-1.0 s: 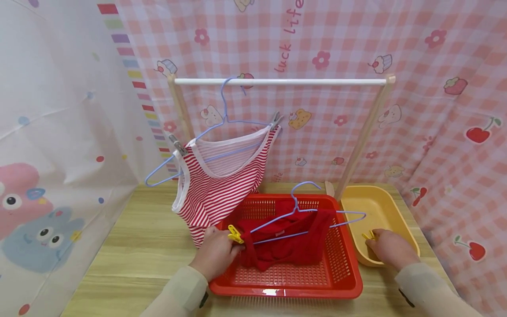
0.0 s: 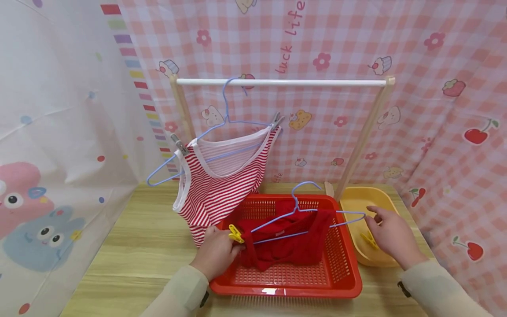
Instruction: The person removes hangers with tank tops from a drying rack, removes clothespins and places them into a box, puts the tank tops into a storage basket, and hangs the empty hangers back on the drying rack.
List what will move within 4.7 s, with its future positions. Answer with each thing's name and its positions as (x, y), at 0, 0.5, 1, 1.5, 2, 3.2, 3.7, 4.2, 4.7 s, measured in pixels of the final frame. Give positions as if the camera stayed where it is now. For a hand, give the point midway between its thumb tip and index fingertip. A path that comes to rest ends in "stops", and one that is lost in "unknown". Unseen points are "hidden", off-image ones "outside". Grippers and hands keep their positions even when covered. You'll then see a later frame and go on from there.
red tank top: (288, 242) (288, 242) (286, 242) (269, 249) (307, 225) stops
right hand: (359, 211) (351, 204) (317, 215) (265, 232) (236, 229) (237, 236) (236, 237) (239, 240) (241, 237)

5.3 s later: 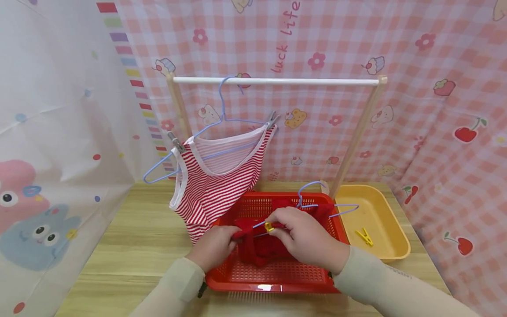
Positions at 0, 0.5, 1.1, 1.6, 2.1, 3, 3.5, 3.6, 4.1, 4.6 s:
red tank top: (273, 245) (284, 237) stops
yellow clothespin: (269, 226) (316, 220) (358, 211) (375, 215) (365, 224) (360, 231) (359, 232) stops
right hand: (266, 226) (312, 220) (351, 209) (366, 210) (359, 223) (353, 229) stops

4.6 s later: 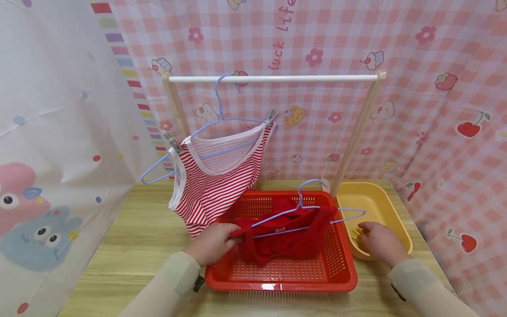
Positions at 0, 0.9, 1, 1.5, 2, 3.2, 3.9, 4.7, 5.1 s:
blue wire hanger: (300, 217) (296, 218) (296, 218) (296, 218) (295, 218) (289, 220) (284, 218) (282, 217) (279, 218)
left hand: (241, 237) (236, 235) (235, 235) (235, 235) (236, 234) (241, 232) (241, 228) (239, 226) (236, 224)
right hand: (352, 229) (361, 198) (356, 195) (314, 208) (309, 210) (304, 208) (310, 208) (316, 209) (319, 208)

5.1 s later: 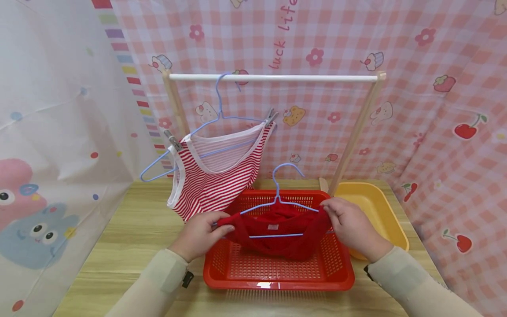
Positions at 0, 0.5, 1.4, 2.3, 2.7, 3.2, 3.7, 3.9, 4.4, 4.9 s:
blue wire hanger: (277, 217) (272, 216) (264, 214) (262, 211) (261, 210) (260, 210) (259, 210) (259, 210) (261, 210) (264, 212)
left hand: (235, 223) (228, 220) (217, 218) (214, 215) (212, 214) unknown
right hand: (317, 207) (325, 205) (329, 209) (326, 206) (329, 206) (330, 207) (328, 212) (328, 213) (329, 212) (331, 207)

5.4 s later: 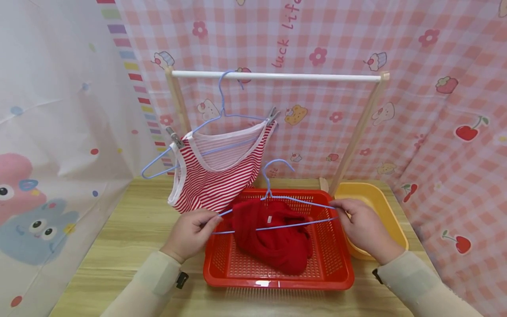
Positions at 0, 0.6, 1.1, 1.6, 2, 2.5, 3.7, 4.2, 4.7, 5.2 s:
blue wire hanger: (269, 212) (276, 215) (283, 217) (292, 219) (297, 218) (301, 217) (310, 212) (316, 210) (320, 208) (322, 208)
left hand: (221, 217) (226, 219) (233, 221) (239, 225) (241, 228) (245, 226) (246, 224) (243, 226) (240, 228) (239, 228)
right hand: (327, 205) (321, 206) (305, 207) (291, 209) (290, 208) (293, 209) (302, 203) (308, 200) (312, 199) (314, 199)

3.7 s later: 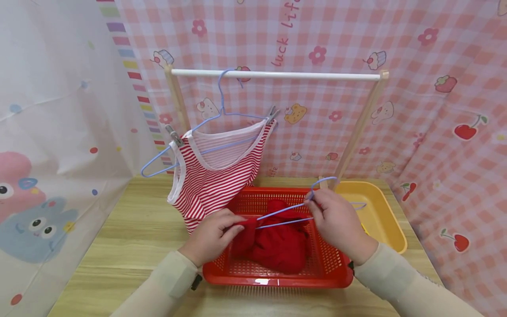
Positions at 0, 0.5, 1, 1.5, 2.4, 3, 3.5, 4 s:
blue wire hanger: (309, 210) (315, 209) (319, 207) (321, 207) (316, 211) (312, 209) (309, 210) (306, 208)
left hand: (245, 222) (243, 224) (239, 226) (238, 226) (234, 226) (236, 232) (241, 243) (242, 246)
right hand: (302, 202) (307, 199) (311, 197) (313, 198) (316, 195) (315, 192) (313, 191) (311, 189)

